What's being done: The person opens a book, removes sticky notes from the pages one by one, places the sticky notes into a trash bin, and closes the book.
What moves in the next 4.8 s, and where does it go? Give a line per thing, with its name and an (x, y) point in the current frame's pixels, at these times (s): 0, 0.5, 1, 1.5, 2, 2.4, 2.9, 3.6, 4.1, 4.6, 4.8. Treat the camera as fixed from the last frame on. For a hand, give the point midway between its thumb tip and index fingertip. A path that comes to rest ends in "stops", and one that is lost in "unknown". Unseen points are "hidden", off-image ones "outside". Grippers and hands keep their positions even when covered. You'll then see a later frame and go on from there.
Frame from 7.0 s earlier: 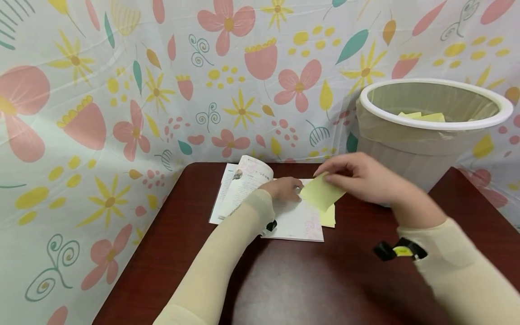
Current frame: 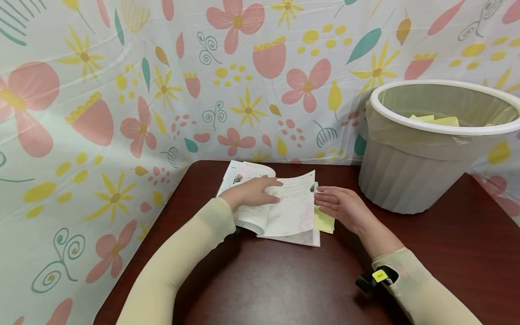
open white book: (270, 204) (269, 205) (272, 205) (286, 205) stops
left hand: (289, 192) (264, 198) (268, 203) (278, 201) (263, 206) (253, 207) (248, 206) (264, 203) (288, 197) (302, 177) (305, 173)
right hand: (329, 189) (328, 184) (320, 172) (301, 170) (280, 191) (273, 209) (275, 219) (284, 221) (298, 227) (321, 217) (327, 214)

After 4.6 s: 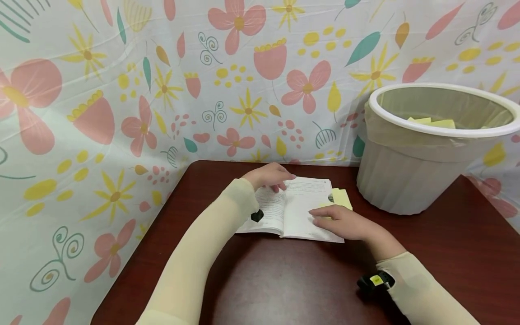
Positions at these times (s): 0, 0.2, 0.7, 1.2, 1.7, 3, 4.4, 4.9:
yellow sticky note: (337, 215) (337, 215) (337, 215) (337, 215) (337, 215) (344, 217) (352, 225) (354, 228)
left hand: (302, 178) (305, 174) (307, 171) (318, 170) (326, 196) stops
right hand: (319, 217) (326, 214) (337, 208) (341, 205) (344, 207) (342, 210) (337, 218) (336, 220)

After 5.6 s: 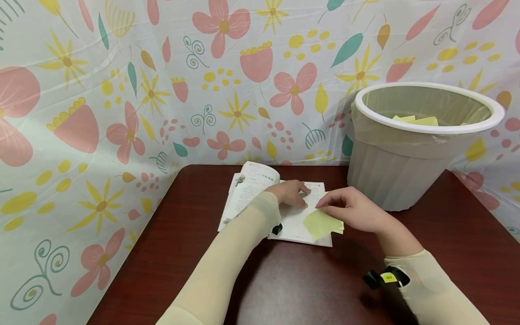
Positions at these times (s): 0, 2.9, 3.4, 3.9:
yellow sticky note: (322, 223) hidden (408, 107) hidden

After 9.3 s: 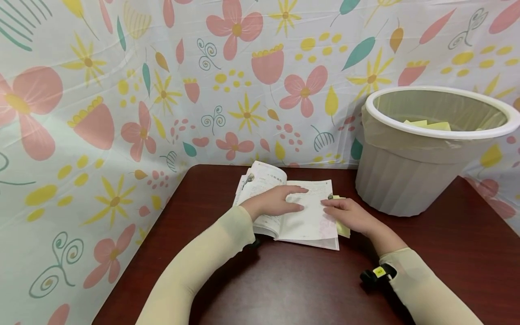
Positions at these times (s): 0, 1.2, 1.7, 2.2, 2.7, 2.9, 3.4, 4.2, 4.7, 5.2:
left hand: (314, 199) (278, 209) (263, 212) (249, 215) (243, 212) (241, 211) (255, 210) (277, 198) (305, 183) (318, 192)
right hand: (331, 205) (312, 170) (285, 182) (267, 206) (264, 224) (265, 227) (272, 219) (322, 208) (335, 203) (341, 199)

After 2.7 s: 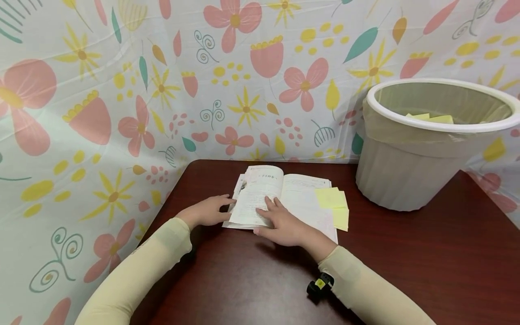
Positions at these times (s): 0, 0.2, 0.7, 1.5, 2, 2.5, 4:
left hand: (242, 208) (241, 206) (255, 206) (277, 194) (305, 179) (319, 187) unknown
right hand: (264, 219) (265, 223) (272, 215) (322, 203) (335, 199) (342, 195) (344, 194)

